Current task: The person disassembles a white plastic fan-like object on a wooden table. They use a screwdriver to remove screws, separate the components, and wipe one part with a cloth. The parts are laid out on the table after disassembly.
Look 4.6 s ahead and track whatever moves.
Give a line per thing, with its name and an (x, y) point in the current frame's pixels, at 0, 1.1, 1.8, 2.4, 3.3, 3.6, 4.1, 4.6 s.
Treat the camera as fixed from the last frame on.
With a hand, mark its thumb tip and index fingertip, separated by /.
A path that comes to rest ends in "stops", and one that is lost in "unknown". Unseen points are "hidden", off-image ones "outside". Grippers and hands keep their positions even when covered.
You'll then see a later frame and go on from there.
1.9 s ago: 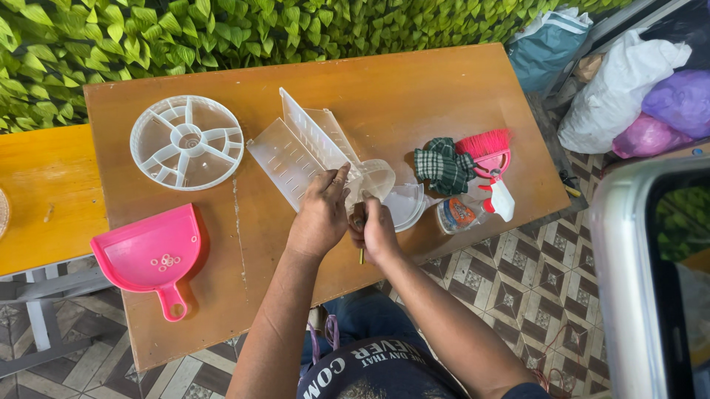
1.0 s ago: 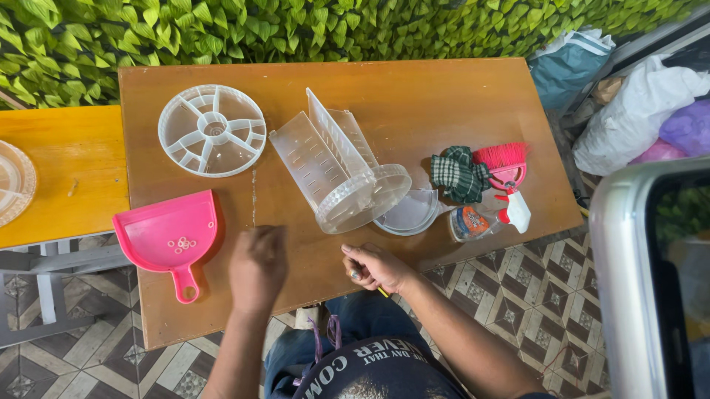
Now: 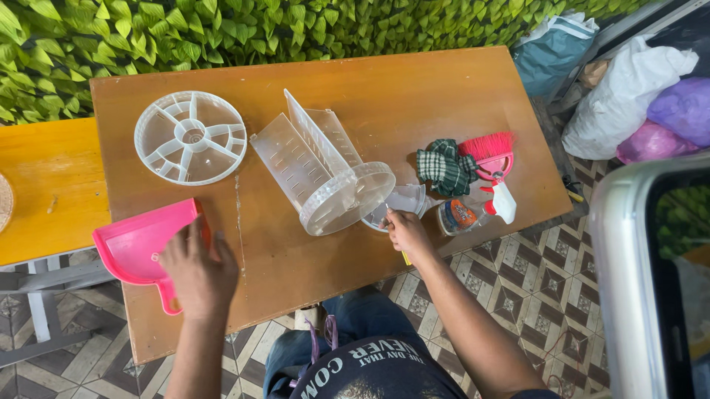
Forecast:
clear slotted divider panel: (317, 135) (324, 129) (321, 128) (328, 132) (346, 98) stops
left hand: (219, 238)/(197, 217) (315, 227)/(304, 203) (317, 228)/(305, 204) (315, 230)/(300, 208) (317, 238)/(296, 207) (327, 271)/(320, 245) (304, 289)/(311, 279) (166, 261)/(162, 258)
right hand: (390, 210)/(386, 228) (387, 202)/(383, 221) (385, 194)/(393, 215) (385, 201)/(387, 213) (387, 214)/(393, 227) (350, 265)/(366, 281) (334, 287)/(353, 304) (357, 259)/(366, 280)

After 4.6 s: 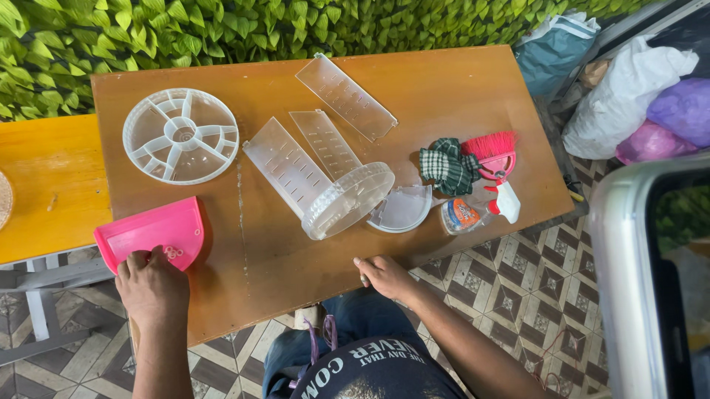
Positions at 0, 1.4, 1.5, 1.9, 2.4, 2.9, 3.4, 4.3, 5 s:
round clear plastic tray: (348, 201) (364, 199) (364, 200) (370, 200) (375, 205) (370, 200) (371, 199) (359, 199) (350, 205)
clear slotted divider panel: (285, 165) (297, 168) (298, 169) (301, 170) (308, 168) (300, 172) (302, 173) (296, 172) (289, 172)
clear slotted divider panel: (325, 144) (332, 148) (333, 148) (335, 149) (336, 157) (331, 149) (333, 147) (325, 146) (322, 148)
yellow-handled screwdriver: hidden (368, 270) (371, 271) (375, 268) (383, 269) hidden hidden hidden hidden
left hand: (164, 263)/(161, 260) (330, 241)/(321, 214) (330, 242)/(322, 213) (335, 242)/(329, 213) (338, 244)/(335, 216) (335, 244)/(332, 214) (335, 244)/(333, 215) (327, 243)/(318, 214) (312, 281)/(313, 268)
right hand: (356, 259)/(366, 280) (341, 243)/(351, 267) (344, 242)/(354, 267) (349, 240)/(358, 264) (354, 244)/(359, 253) (350, 237)/(351, 257) (347, 234)/(347, 251) (360, 231)/(366, 251) (324, 273)/(337, 292)

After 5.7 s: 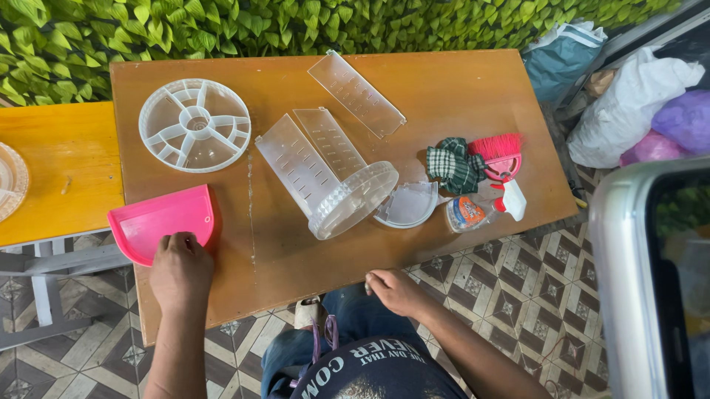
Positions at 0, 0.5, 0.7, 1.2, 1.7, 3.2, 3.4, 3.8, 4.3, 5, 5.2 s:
round clear plastic tray: (354, 201) (354, 201) (354, 201) (355, 204) (338, 225) (315, 260) (306, 256) (307, 252) (294, 247) (274, 254) (277, 259)
clear slotted divider panel: (356, 94) (356, 94) (356, 94) (356, 94) (356, 94) (356, 94) (356, 94) (357, 103) (339, 130) (309, 160) (319, 131)
clear slotted divider panel: (296, 163) (296, 163) (296, 163) (300, 167) (292, 177) (310, 167) (310, 167) (310, 167) (310, 167) (310, 167) (315, 133)
clear slotted divider panel: (330, 143) (330, 143) (330, 143) (334, 142) (326, 161) (309, 170) (309, 170) (309, 170) (309, 170) (309, 170) (318, 134)
yellow-handled screwdriver: hidden (466, 255) (500, 244) (490, 238) (471, 229) stops
left hand: (191, 237)/(190, 242) (198, 237)/(186, 235) (265, 248)/(254, 237) (338, 239)/(314, 220) (313, 256)/(305, 244) (287, 302)/(282, 285) (283, 298)/(279, 283) (286, 295)/(282, 280) (278, 294)/(275, 281) (256, 305)/(250, 289) (257, 310)/(250, 292)
right hand: (368, 276)/(371, 291) (463, 254)/(453, 257) (496, 240)/(492, 240) (484, 215)/(487, 207) (540, 163)/(535, 158) (339, 191)/(348, 187) (361, 156)/(378, 134) (376, 149)/(398, 131) (367, 170)/(365, 172) (309, 233)/(312, 203) (319, 193)/(318, 170)

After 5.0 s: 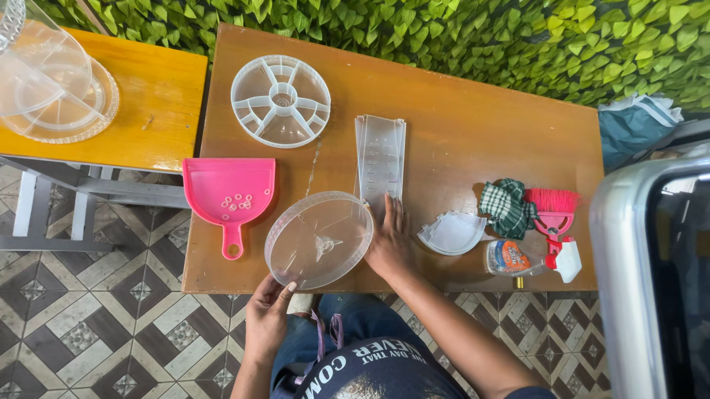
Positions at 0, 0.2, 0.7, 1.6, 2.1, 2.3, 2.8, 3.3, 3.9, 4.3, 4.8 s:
round clear plastic tray: (319, 241) (322, 246) (373, 216) (380, 216) stops
clear slotted divider panel: (383, 162) (396, 136) (422, 128) stops
clear slotted divider panel: (379, 164) (394, 137) (417, 127) stops
clear slotted divider panel: (380, 167) (396, 139) (420, 130) stops
spray bottle with white trigger head: (527, 258) (527, 258) (527, 258) (523, 252) (463, 304) (418, 298) (422, 307) (465, 294) (524, 260) stops
left hand: (294, 285)/(290, 267) (294, 290)/(289, 270) (336, 259)/(335, 241) (335, 253)/(345, 230) (349, 260)/(333, 233) (345, 258)/(332, 232) (342, 255)/(333, 232) (342, 255)/(333, 232) (341, 253)/(335, 231) (344, 244)/(334, 228) (345, 245)/(333, 230)
right hand: (358, 230)/(369, 203) (374, 194)/(379, 172) (429, 211)/(442, 193) (528, 249)/(547, 238) (463, 289)/(463, 260) (414, 280)/(411, 256) (418, 289)/(416, 263) (476, 278)/(486, 254) (543, 254)/(563, 239) (544, 275)/(568, 247) (512, 227)/(517, 200)

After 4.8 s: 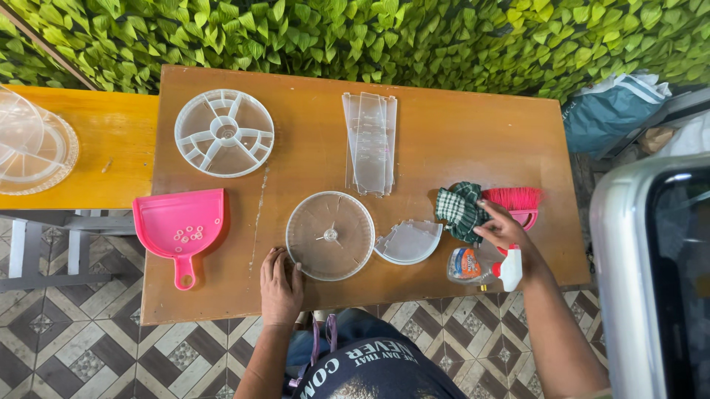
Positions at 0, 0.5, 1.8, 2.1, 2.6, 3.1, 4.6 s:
green checkered cloth: (464, 212) (544, 201) (319, 243) (327, 240) (355, 237) (326, 208) (302, 223)
left hand: (298, 265)/(286, 251) (299, 265)/(285, 248) (295, 266)/(277, 242) (292, 244)/(283, 229) (291, 242)/(285, 221) (288, 242)/(280, 220) (294, 247)/(280, 219)
right hand: (478, 230)/(482, 202) (544, 208)/(553, 180) (310, 271)/(298, 255) (321, 272)/(305, 260) (366, 263)/(347, 254) (312, 218)/(323, 199) (296, 225)/(296, 214)

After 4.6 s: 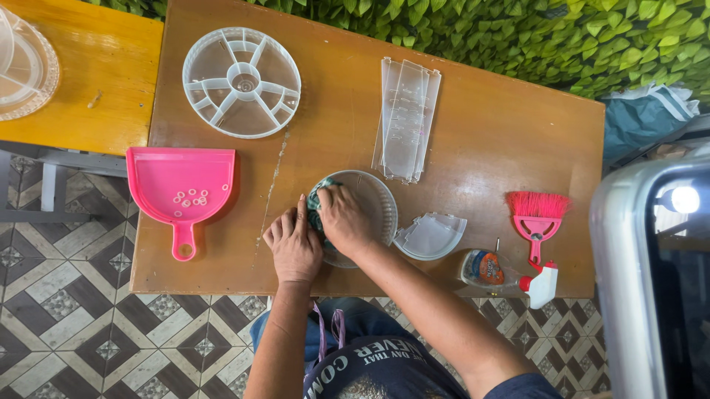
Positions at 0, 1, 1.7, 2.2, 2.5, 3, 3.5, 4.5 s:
green checkered cloth: (321, 203) (361, 238) (313, 216) (352, 195) (373, 217) (342, 256) (330, 199) (348, 260)
left hand: (311, 229)/(300, 196) (306, 241)/(286, 215) (317, 257)/(290, 226) (318, 258)/(290, 229) (316, 259)/(290, 229) (316, 257)/(291, 229) (320, 261)/(290, 229) (319, 263)/(292, 229)
right hand: (318, 206)/(320, 194) (356, 272)/(364, 231) (317, 241)/(305, 215) (353, 207)/(353, 186) (378, 232)/(375, 214) (337, 266)/(340, 247) (329, 208)/(324, 193) (351, 270)/(354, 258)

